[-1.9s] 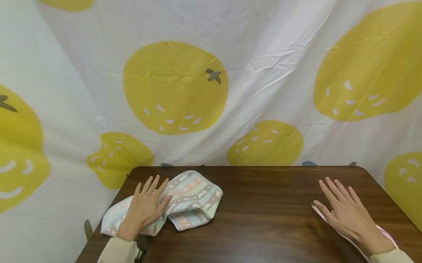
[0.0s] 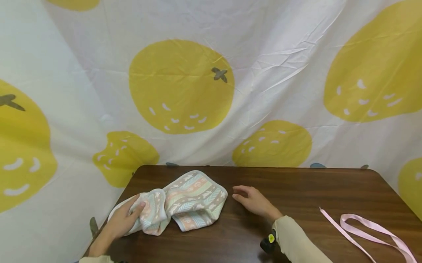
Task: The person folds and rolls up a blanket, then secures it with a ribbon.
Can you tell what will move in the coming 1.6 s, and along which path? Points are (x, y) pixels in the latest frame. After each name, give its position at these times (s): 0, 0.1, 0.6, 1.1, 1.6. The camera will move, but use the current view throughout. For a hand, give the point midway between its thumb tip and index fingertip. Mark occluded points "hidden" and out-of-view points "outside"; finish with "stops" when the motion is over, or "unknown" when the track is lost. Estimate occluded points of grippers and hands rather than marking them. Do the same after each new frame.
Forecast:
pastel striped bunny blanket: (173, 202) (173, 202) (174, 202) (179, 207) (197, 210)
left hand: (148, 195) (148, 194) (152, 197) (158, 206) (168, 204)
right hand: (234, 188) (231, 187) (224, 184) (227, 193) (248, 192)

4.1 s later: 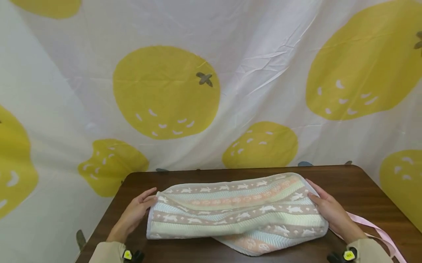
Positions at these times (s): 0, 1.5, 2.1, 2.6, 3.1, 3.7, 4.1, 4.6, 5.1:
pastel striped bunny blanket: (239, 214) (235, 216) (241, 226) stops
left hand: (162, 189) (164, 216) (165, 208) (163, 222) (165, 219) (185, 226) (188, 227) (192, 226) (192, 226)
right hand: (302, 182) (309, 210) (320, 213) (325, 226) unknown

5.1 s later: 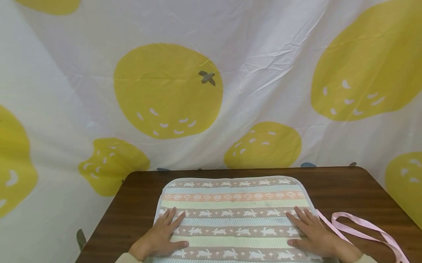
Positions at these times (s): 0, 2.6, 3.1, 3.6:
right hand: (285, 222) (301, 185) (301, 186) unknown

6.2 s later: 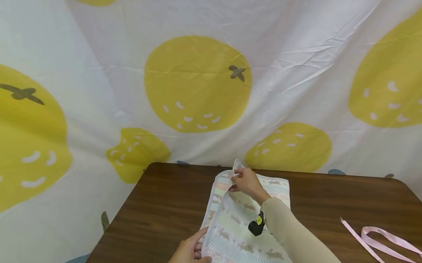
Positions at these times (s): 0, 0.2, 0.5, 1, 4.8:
pastel striped bunny blanket: (245, 222) (245, 221) (245, 220) (245, 221) (262, 223)
left hand: (214, 238) (212, 240) (209, 240) (210, 237) (239, 256)
right hand: (234, 172) (230, 175) (227, 178) (227, 185) outside

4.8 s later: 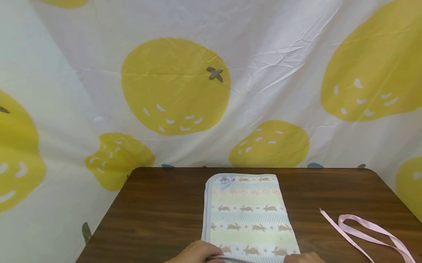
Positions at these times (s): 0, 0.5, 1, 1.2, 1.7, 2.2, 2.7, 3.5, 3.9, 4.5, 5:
left hand: (225, 254) (225, 244) (224, 244) (224, 244) (237, 254) (236, 255) (236, 254) (236, 254) (236, 249) (228, 233) (228, 228)
right hand: outside (278, 247) (277, 244) (276, 244) (273, 256) (274, 259) (273, 256) (274, 255) (278, 247) (274, 241) (273, 236)

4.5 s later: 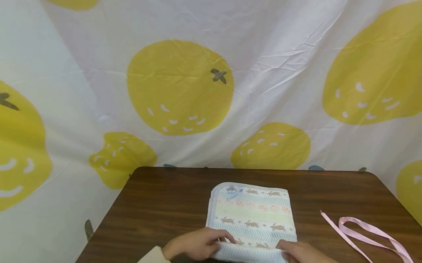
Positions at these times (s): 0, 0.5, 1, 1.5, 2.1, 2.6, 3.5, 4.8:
left hand: (229, 239) (229, 233) (229, 234) (232, 243) (231, 242) (229, 240) (228, 236) (224, 225)
right hand: (277, 248) (276, 243) (277, 245) (272, 256) (270, 252) unknown

